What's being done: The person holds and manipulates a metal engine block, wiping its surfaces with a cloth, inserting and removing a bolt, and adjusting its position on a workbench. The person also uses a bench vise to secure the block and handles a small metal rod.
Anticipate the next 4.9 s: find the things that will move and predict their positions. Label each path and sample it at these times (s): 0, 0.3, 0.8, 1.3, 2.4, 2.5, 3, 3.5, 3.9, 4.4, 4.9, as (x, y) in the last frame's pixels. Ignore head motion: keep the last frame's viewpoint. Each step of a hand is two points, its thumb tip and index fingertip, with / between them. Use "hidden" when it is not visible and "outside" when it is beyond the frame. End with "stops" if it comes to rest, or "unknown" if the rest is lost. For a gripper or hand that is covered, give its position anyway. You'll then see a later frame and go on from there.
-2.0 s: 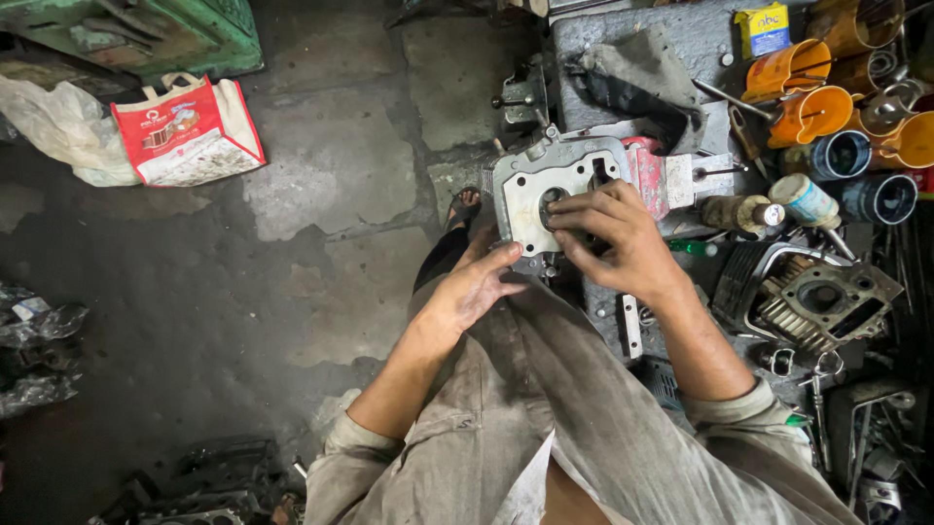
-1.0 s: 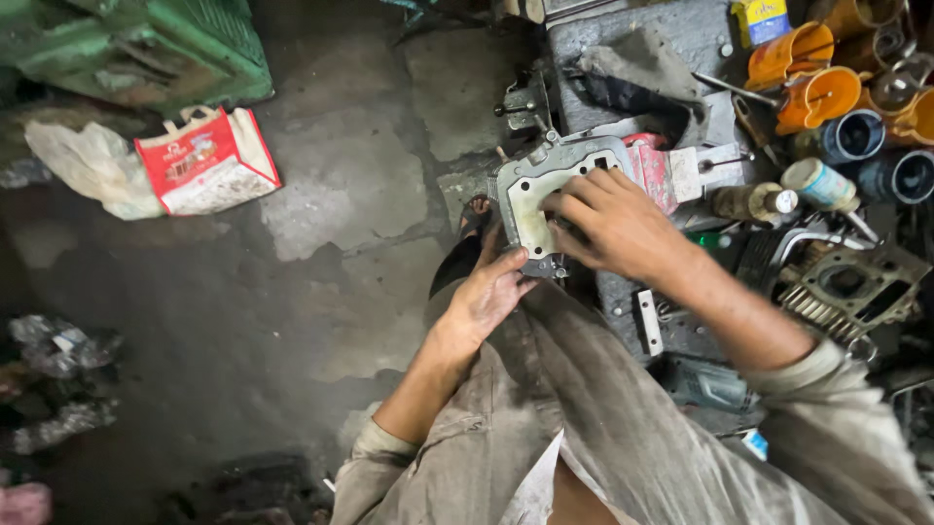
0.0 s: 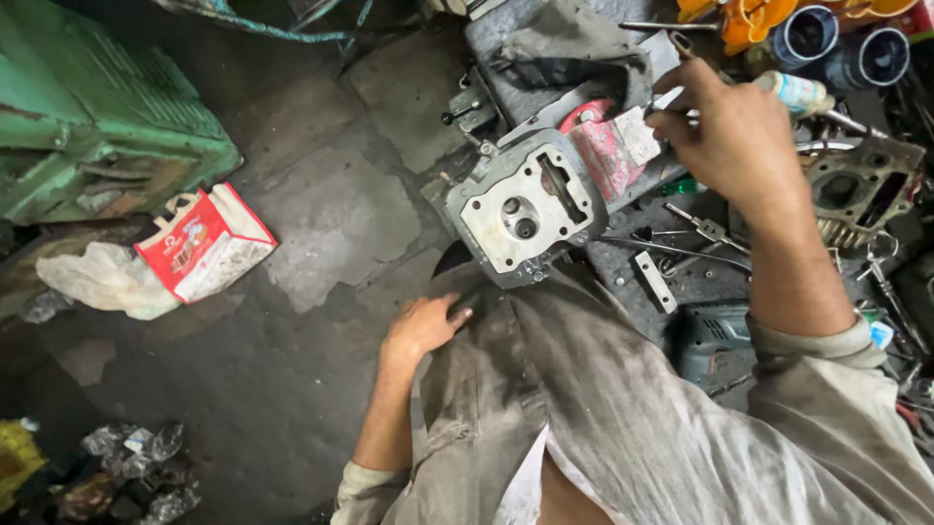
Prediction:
gray finned cylinder head with machined face: (525, 209) (525, 209) (525, 209) (525, 209) (512, 187) (509, 185) stops
thin metal engine valve: (660, 109) (645, 110) (611, 111) stops
thin metal engine valve: (650, 119) (634, 117) (536, 221) (531, 236) (519, 208) (517, 205) (512, 205) (510, 203) (514, 199) (514, 204) (512, 208)
left hand: (471, 312)/(457, 294) (452, 267)/(449, 261) (490, 296)/(485, 285) (509, 314)/(482, 256) (492, 257)/(492, 216) (492, 256)/(493, 215) (490, 255)/(490, 214) stops
right hand: (658, 116)/(663, 76) (650, 120)/(654, 94) (534, 206)/(549, 190) (535, 241)/(528, 235) (527, 229)/(507, 208) (527, 229)/(507, 206) (509, 237)/(502, 202) (511, 228)/(505, 204) (499, 219)/(505, 198) (515, 237)/(504, 201) (509, 230)/(495, 202)

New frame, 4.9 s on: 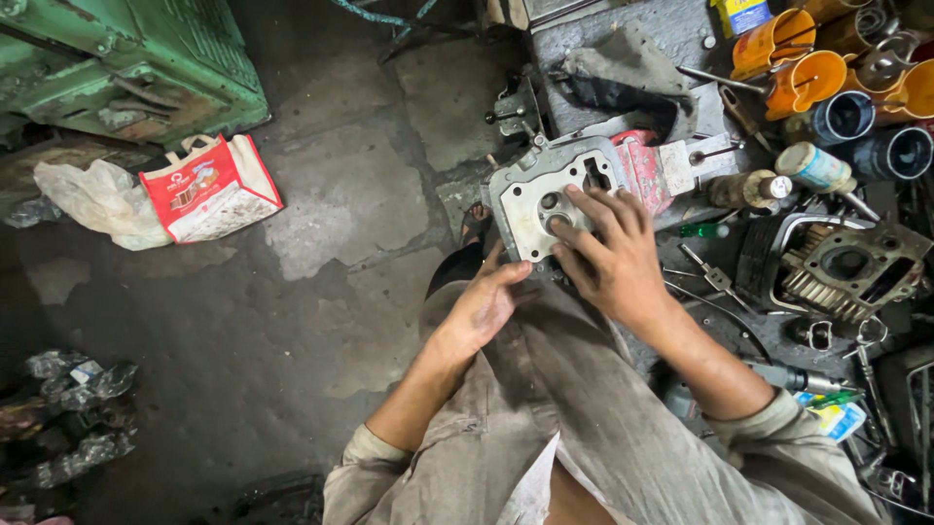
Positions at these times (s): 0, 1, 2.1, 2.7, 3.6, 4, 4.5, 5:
gray finned cylinder head with machined face: (558, 201) (560, 212) (561, 205) (561, 207) (565, 210) (566, 217) (581, 223) (585, 238)
thin metal engine valve: (556, 223) (556, 234) (556, 230) (565, 225) (565, 230) (625, 220) (699, 207) (770, 195)
left hand: (525, 270)/(528, 227) (526, 277)/(531, 238) (526, 272)/(530, 237) (527, 278)/(532, 236) (530, 276)/(539, 235) (533, 281)/(538, 239) (536, 289)/(527, 246) (478, 304)/(462, 291)
right hand: (563, 247)/(556, 218) (556, 259)/(557, 227) (560, 264)/(559, 228) (568, 272)/(563, 223) (565, 261)/(562, 232) (566, 239)/(563, 207) (786, 190)/(808, 165) (749, 193)/(778, 178)

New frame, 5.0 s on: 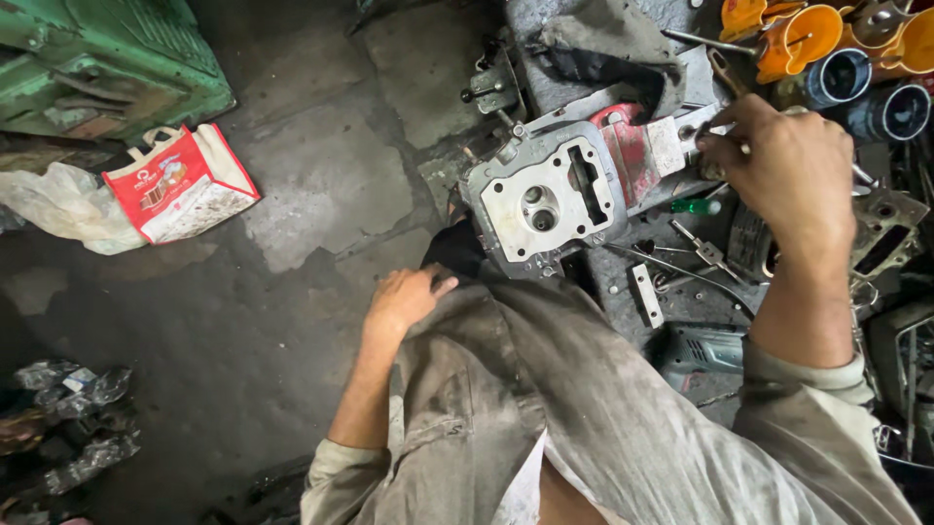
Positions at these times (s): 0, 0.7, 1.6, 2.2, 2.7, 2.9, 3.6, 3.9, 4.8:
gray finned cylinder head with machined face: (543, 200) (543, 200) (543, 200) (501, 113) (529, 142) (527, 143) (523, 134) (514, 129) (515, 147)
thin metal engine valve: (706, 130) (674, 139) (664, 64) stops
left hand: (453, 283)/(439, 272) (456, 286)/(436, 262) (511, 216)/(520, 209) (419, 152)/(416, 120) (479, 170)/(464, 142) (478, 171)/(469, 140) (476, 158)/(470, 135) (473, 153)/(464, 130) (468, 177)/(465, 145)
right hand: (703, 139)/(731, 120) (679, 142)/(690, 135) (559, 206)/(538, 198) (551, 176)/(552, 171) (495, 188)/(492, 169) (491, 189)/(490, 165) (510, 219)/(507, 240) (536, 245)/(528, 274) (514, 244)/(501, 262)

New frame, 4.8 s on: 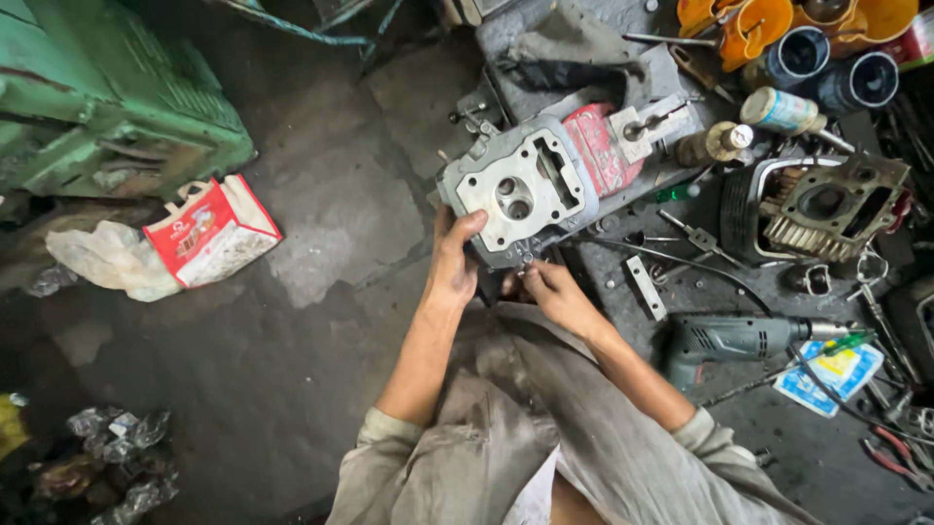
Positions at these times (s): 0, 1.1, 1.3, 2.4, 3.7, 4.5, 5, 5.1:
gray finned cylinder head with machined face: (520, 193) (573, 231) (571, 243) (603, 297) (608, 210) (559, 180) (548, 192) (540, 186)
steel vise handle rod: (522, 271) hidden hidden (510, 192) hidden hidden hidden hidden
left hand: (478, 222)/(473, 192) (515, 279)/(490, 186) (549, 319)/(501, 197) (512, 344)/(476, 238) (508, 87)/(566, 64) (487, 188)/(470, 137) (523, 153)/(521, 130) (514, 148)/(512, 126)
right hand: (525, 279)/(513, 297) (699, 248)/(656, 171) (689, 248)/(645, 190) (755, 335)/(740, 206) (689, 248)/(640, 186) (612, 280)/(643, 190) (562, 240)/(553, 223) (552, 234)/(542, 222)

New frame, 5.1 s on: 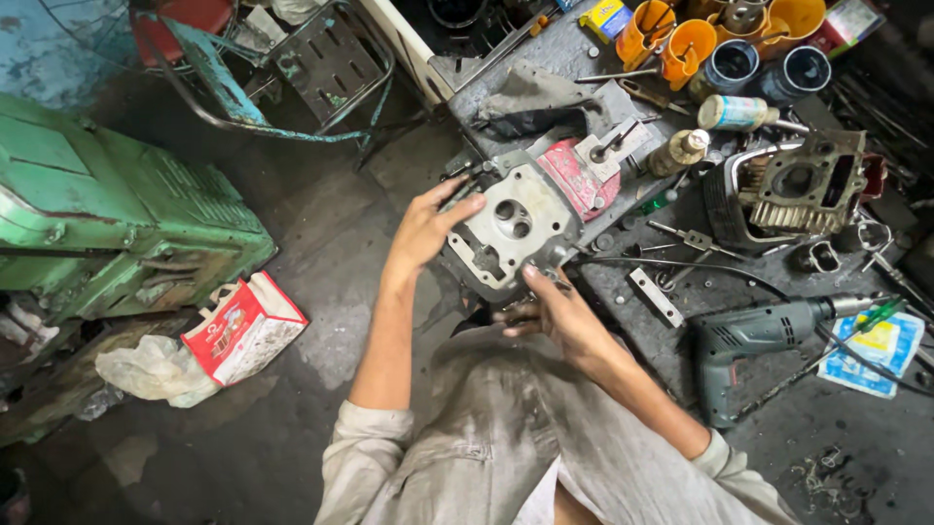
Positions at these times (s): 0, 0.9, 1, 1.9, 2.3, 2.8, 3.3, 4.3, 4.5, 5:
gray finned cylinder head with machined face: (511, 230) (486, 242) (498, 240) (511, 232) (502, 234) (500, 240) (497, 252) (493, 235) (497, 246) (503, 237)
left hand: (478, 203)/(475, 182) (456, 226)/(453, 193) (468, 221)/(457, 187) (491, 205)/(464, 173) (481, 211)/(468, 174) (479, 225)/(466, 176) (484, 241)/(467, 178) (481, 205)/(463, 182) (484, 219)/(465, 184) (413, 196)/(430, 181)
right hand: (530, 273)/(522, 262) (530, 284)/(521, 274) (541, 271)/(522, 278) (548, 271)/(534, 274) (538, 276)/(536, 259) (534, 282)/(533, 252) (527, 289)/(520, 264) (548, 261)/(542, 249) (545, 269)/(549, 248) (549, 259)/(543, 251)

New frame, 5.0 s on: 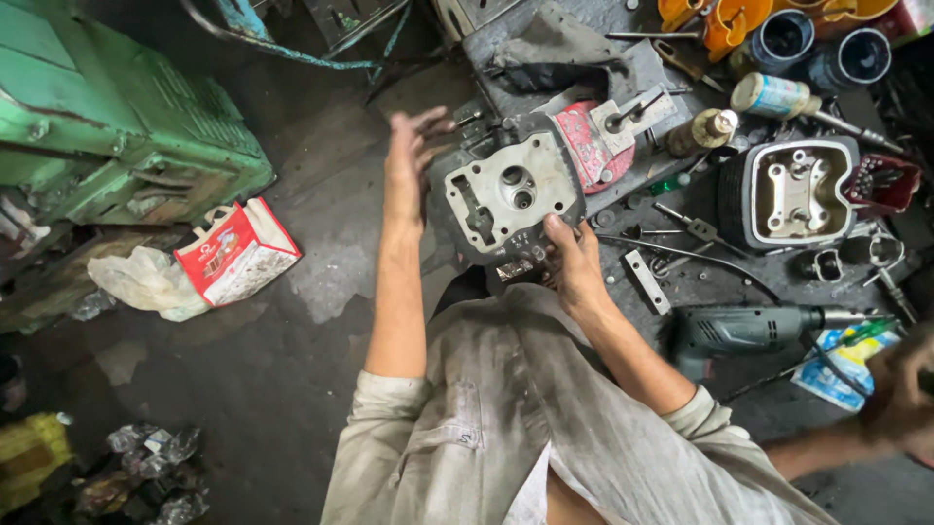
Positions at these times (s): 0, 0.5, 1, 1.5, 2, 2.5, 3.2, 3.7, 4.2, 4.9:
gray finned cylinder head with machined face: (508, 190) (514, 188) (518, 189) (508, 198) (512, 202) (520, 197) (537, 231) (534, 243) stops
left hand: (420, 127)/(441, 116) (477, 205)/(470, 181) (477, 194)/(481, 185) (448, 223)/(433, 198) (467, 193)/(455, 163) (464, 201)/(461, 176) (487, 228)/(473, 214) (487, 240)/(476, 227) (462, 191)/(474, 171) (493, 218)/(492, 199)
right hand: (551, 220)/(546, 212) (557, 220)/(550, 212) (559, 224)/(546, 213) (554, 228)/(541, 217) (558, 231)/(546, 216) (568, 222)/(554, 216) (578, 258)/(573, 239) (577, 261)/(574, 241) (585, 264)/(576, 250) (586, 268)/(578, 246)

